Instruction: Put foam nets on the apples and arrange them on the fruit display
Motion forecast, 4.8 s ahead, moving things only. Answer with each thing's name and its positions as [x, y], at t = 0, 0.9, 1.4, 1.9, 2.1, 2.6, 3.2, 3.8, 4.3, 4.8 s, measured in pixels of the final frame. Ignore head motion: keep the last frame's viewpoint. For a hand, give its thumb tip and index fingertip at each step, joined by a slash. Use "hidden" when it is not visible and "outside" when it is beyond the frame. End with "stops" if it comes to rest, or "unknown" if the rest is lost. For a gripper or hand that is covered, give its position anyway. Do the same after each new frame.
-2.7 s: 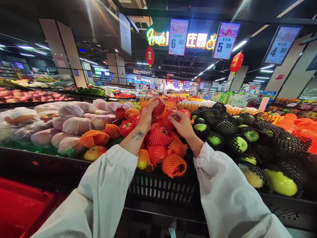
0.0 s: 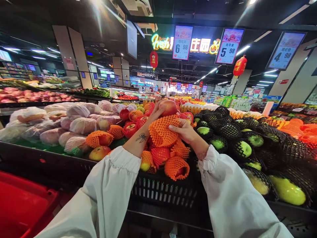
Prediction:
red apple: [167, 108] [167, 113] [171, 115] [165, 113] [165, 113] [170, 117] [179, 116] [175, 116] [172, 117] [180, 115]
orange foam net: [163, 131] [174, 129] [173, 121] [167, 114] [167, 114] [170, 120] [178, 118] [174, 117] [170, 118] [180, 115]
left hand: [165, 104]/[168, 102] [173, 119]/[174, 110] [164, 109]/[170, 110] [158, 103]/[166, 106] [158, 103]/[165, 105] [165, 108]/[170, 108] [173, 116]/[169, 115] [166, 111]/[161, 106] [167, 110]/[163, 106] [171, 115]/[169, 110]
right hand: [168, 128]/[164, 123] [173, 117]/[181, 119] [182, 111]/[182, 113] [174, 118]/[172, 108] [170, 122]/[171, 108] [169, 126]/[171, 110] [175, 122]/[183, 111] [171, 122]/[182, 109] [167, 122]/[174, 112] [186, 107]/[180, 113]

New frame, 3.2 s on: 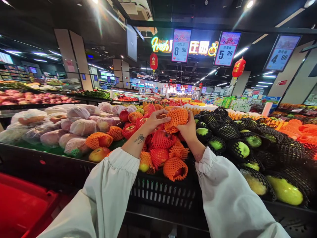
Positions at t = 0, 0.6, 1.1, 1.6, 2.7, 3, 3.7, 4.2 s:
red apple: [178, 118] [173, 118] [170, 118] [178, 116] [170, 116] [171, 119] [169, 116] [173, 119]
orange foam net: [176, 119] [172, 118] [169, 119] [179, 116] [169, 116] [170, 119] [169, 116] [172, 119]
left hand: [171, 117]/[168, 116] [165, 113]/[160, 108] [166, 112]/[162, 107] [169, 117]/[167, 111] [170, 114]/[167, 112] [171, 116]/[170, 113] [166, 113]/[164, 112] [168, 114]/[169, 114]
right hand: [174, 124]/[182, 112] [170, 124]/[180, 111] [165, 123]/[172, 114] [184, 109]/[179, 114] [176, 113]/[177, 116] [180, 114]/[181, 119] [176, 123]/[178, 111] [163, 127]/[176, 111]

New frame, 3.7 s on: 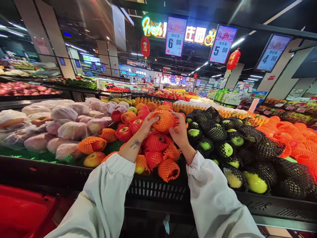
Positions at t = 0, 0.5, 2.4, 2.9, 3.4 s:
red apple: [163, 120] [166, 123] [165, 122] [161, 119] [158, 116]
orange foam net: [162, 120] [166, 123] [165, 122] [161, 119] [157, 116]
left hand: [160, 118]/[158, 115] [162, 120]/[163, 117] [163, 132]/[167, 123] [164, 126]/[164, 115] [156, 117]/[160, 114]
right hand: [169, 127]/[171, 115] [157, 132]/[169, 115] [160, 133]/[173, 116] [159, 131]/[169, 115] [167, 125]/[169, 118]

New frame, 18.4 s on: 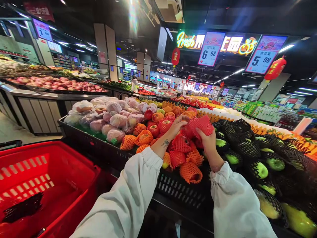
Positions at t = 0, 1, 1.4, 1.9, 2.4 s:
red foam net: [200, 126] [191, 122] [167, 110] [179, 122] [181, 122]
yellow-red apple: [202, 126] [191, 123] [167, 111] [179, 123] [181, 123]
left hand: [189, 124]/[190, 120] [194, 125]/[190, 115] [174, 113]/[163, 108] [182, 127]/[174, 118] [180, 120]/[178, 118]
right hand: [195, 128]/[204, 126] [199, 126]/[200, 122] [222, 125]/[219, 125] [223, 125]/[220, 126] [221, 124]/[217, 126]

